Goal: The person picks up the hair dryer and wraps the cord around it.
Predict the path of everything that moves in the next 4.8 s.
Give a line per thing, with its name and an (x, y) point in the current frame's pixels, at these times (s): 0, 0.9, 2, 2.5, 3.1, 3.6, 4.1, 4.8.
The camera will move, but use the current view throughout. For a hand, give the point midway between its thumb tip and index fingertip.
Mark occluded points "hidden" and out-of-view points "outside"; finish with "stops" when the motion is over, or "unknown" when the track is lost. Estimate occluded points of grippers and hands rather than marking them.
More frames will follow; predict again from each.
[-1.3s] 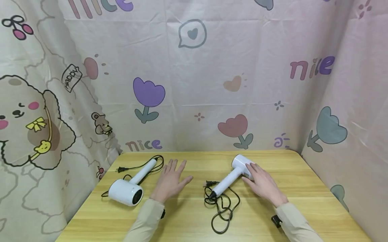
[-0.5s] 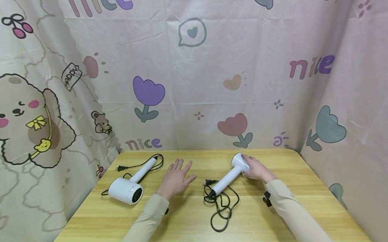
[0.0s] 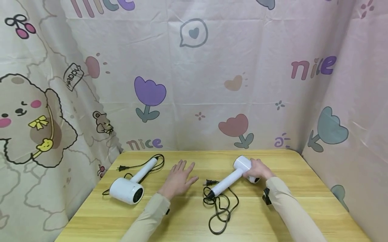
white hair dryer with black cord: (238, 173) (243, 160) (244, 151) (247, 147) (242, 152) (243, 154) (243, 153) (245, 147)
left hand: (192, 171) (198, 168) (203, 162) (207, 158) (208, 153) (211, 152) (209, 149) (209, 153)
right hand: (244, 172) (251, 160) (252, 152) (255, 150) (250, 151) (250, 154) (251, 154) (255, 146)

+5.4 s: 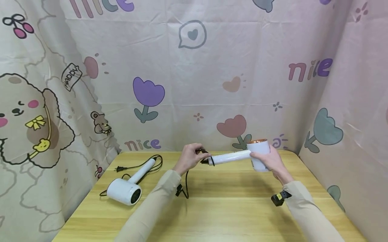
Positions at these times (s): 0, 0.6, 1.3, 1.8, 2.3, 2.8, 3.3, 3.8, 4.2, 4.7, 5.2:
white hair dryer with black cord: (244, 155) (247, 157) (250, 150) (252, 148) (250, 151) (247, 156) (247, 159) (248, 158) (249, 153) (250, 149) (250, 148)
left hand: (205, 157) (205, 153) (211, 161) (210, 158) (210, 157) (204, 153) (203, 152) (202, 151) (206, 154) (213, 160) (211, 165)
right hand: (252, 150) (254, 156) (258, 150) (264, 146) (260, 147) (255, 151) (256, 154) (256, 154) (258, 152) (259, 150) (262, 144)

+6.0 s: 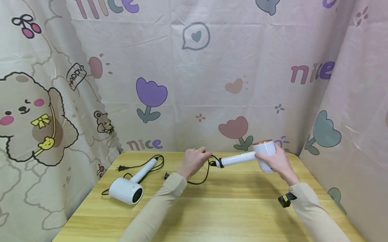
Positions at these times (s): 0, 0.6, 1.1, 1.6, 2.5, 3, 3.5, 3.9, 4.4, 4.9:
white hair dryer with black cord: (250, 156) (250, 163) (250, 154) (254, 149) (254, 152) (250, 161) (252, 165) (253, 164) (251, 156) (251, 150)
left hand: (208, 158) (205, 154) (208, 154) (212, 161) (212, 160) (209, 154) (208, 153) (203, 151) (206, 157) (213, 161)
right hand: (259, 151) (257, 159) (258, 156) (261, 155) (266, 149) (259, 155) (262, 160) (263, 160) (260, 156) (261, 152)

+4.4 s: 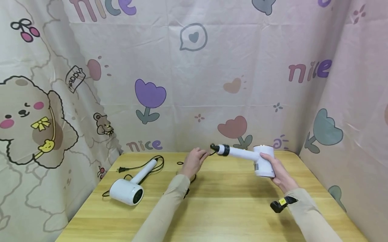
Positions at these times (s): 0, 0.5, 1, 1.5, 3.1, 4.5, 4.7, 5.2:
white hair dryer with black cord: (250, 155) (250, 149) (250, 150) (245, 159) (257, 147) (252, 161) (250, 164) (250, 167)
left hand: (206, 156) (213, 161) (211, 157) (208, 155) (216, 158) (213, 156) (212, 154) (205, 149)
right hand: (259, 155) (259, 151) (264, 146) (255, 152) unknown

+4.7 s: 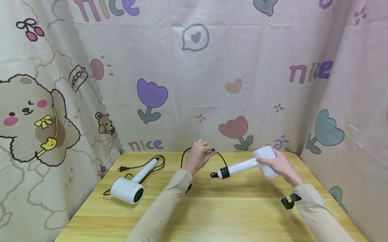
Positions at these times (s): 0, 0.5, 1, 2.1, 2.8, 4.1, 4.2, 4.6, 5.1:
white hair dryer with black cord: (251, 163) (251, 167) (251, 167) (257, 152) (256, 152) (248, 158) (247, 160) (248, 165) (251, 168)
left hand: (213, 153) (206, 148) (203, 150) (219, 165) (212, 161) (217, 157) (215, 156) (213, 154) (211, 158)

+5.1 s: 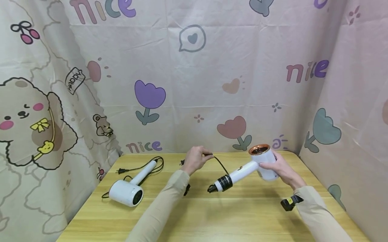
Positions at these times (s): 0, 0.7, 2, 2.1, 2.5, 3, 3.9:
white hair dryer with black cord: (249, 167) (258, 159) (256, 150) (256, 150) (257, 153) (253, 159) (241, 166)
left hand: (210, 158) (203, 157) (211, 160) (214, 163) (218, 169) (220, 170) (212, 152)
right hand: (258, 159) (268, 154) (265, 151) (265, 152) (266, 154) (265, 156) (248, 159)

